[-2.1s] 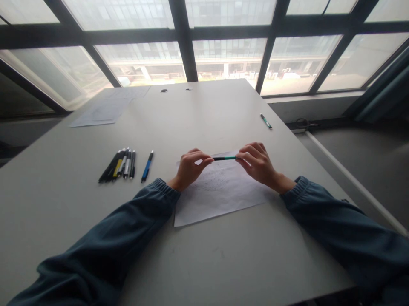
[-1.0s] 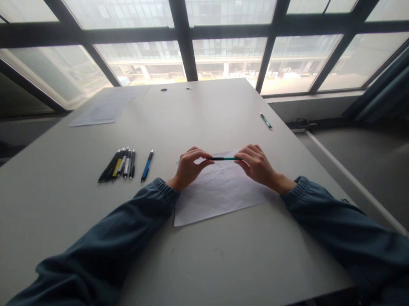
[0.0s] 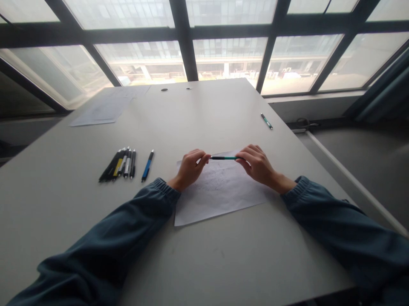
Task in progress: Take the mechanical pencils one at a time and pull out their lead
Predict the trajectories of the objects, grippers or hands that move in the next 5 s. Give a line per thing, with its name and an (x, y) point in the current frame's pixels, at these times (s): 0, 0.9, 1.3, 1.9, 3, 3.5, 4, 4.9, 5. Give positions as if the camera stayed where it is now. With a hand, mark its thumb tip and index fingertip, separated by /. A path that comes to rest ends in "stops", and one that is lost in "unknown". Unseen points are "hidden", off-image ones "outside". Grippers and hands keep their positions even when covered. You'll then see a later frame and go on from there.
green mechanical pencil with black grip: (228, 158) (228, 158) (228, 158) (228, 156) (229, 158) (229, 158) (230, 151) (246, 164) (247, 163)
left hand: (211, 155)/(205, 166) (208, 153)/(207, 164) (212, 155)/(208, 164) (216, 160)/(213, 154) (215, 160)/(213, 159) (215, 159)/(213, 158) (216, 160)/(213, 160) (204, 150)/(209, 151) (203, 153)/(211, 147)
right hand: (236, 161)/(236, 161) (237, 160)/(236, 160) (237, 160)/(236, 160) (238, 159)/(236, 159) (238, 159)/(239, 161) (238, 159)/(239, 162) (246, 141)/(240, 146) (247, 140)/(244, 142) (245, 147)/(242, 142)

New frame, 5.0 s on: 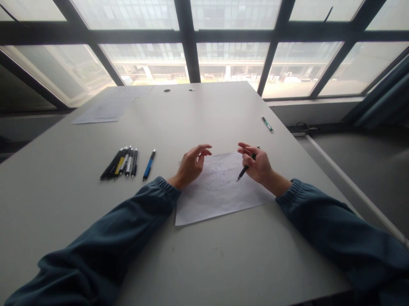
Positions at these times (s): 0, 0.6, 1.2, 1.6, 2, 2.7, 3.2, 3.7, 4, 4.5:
green mechanical pencil with black grip: (247, 165) (245, 152) (253, 157) (250, 165) (249, 168) (248, 169) (248, 169) (252, 162) (243, 163) (233, 157)
left hand: (204, 154)/(212, 147) (203, 163)/(218, 166) (215, 169)/(221, 168) (216, 167)/(222, 165) (215, 167)/(222, 165) (215, 166)/(222, 166) (215, 166)/(221, 165) (215, 165)/(221, 162) (219, 164)/(221, 157) (216, 162)/(215, 160)
right hand: (245, 148)/(242, 144) (262, 135)/(243, 143) (241, 153)/(240, 154) (234, 163)/(236, 167) (235, 168)/(237, 171) (235, 169)/(237, 172) (234, 170)/(236, 173) (237, 158)/(239, 158) (236, 161)/(233, 161) (252, 145)/(237, 155)

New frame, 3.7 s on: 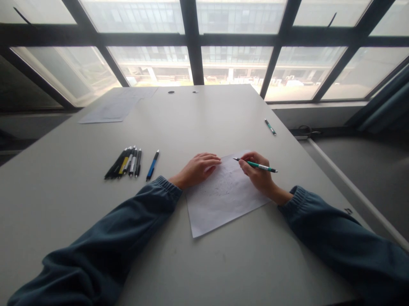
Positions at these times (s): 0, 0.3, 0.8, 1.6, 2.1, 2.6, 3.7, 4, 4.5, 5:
green mechanical pencil with black grip: (255, 165) (247, 166) (236, 159) (232, 156) (229, 154) (226, 155) (282, 121) (276, 126) (275, 126) (272, 127)
left hand: (217, 167)/(224, 165) (222, 166)/(224, 159) (219, 164)/(218, 163) (215, 159)/(216, 158) (212, 156)/(212, 153) (210, 153)/(210, 152) (203, 148)/(205, 143) (204, 150)/(206, 144) stops
right hand: (240, 161)/(242, 161) (239, 164)/(236, 163) (255, 148)/(240, 157) (252, 149)/(243, 153) (244, 154)/(244, 154) (243, 159)/(240, 160) (286, 132)/(284, 133) (281, 134)/(280, 135) (279, 134)/(279, 135) (278, 135)/(277, 135)

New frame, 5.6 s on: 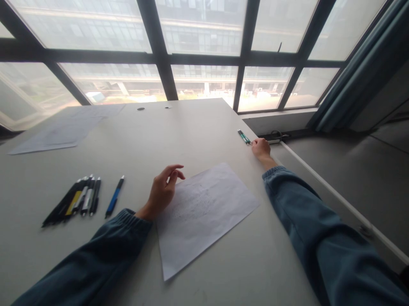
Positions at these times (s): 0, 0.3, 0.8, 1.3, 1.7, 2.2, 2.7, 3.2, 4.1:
blue mechanical pencil with black grip: (115, 197) (115, 197) (115, 197) (115, 197) (115, 197) (115, 197) (115, 197) (127, 193) (154, 185)
left hand: (178, 173)/(183, 168) (179, 172)/(183, 168) (179, 172)/(183, 168) (179, 173)/(183, 168) (179, 173)/(184, 168) (183, 176)/(188, 175) (196, 198)/(200, 190) (155, 169)/(153, 167) (159, 164)/(159, 159)
right hand: (254, 143)/(252, 144) (251, 144)/(251, 145) (251, 144)/(250, 145) (251, 144)/(251, 145) (260, 139)/(256, 143) (256, 142)/(250, 145) (213, 188)/(208, 187) (213, 187)/(210, 187) (214, 178)/(217, 184)

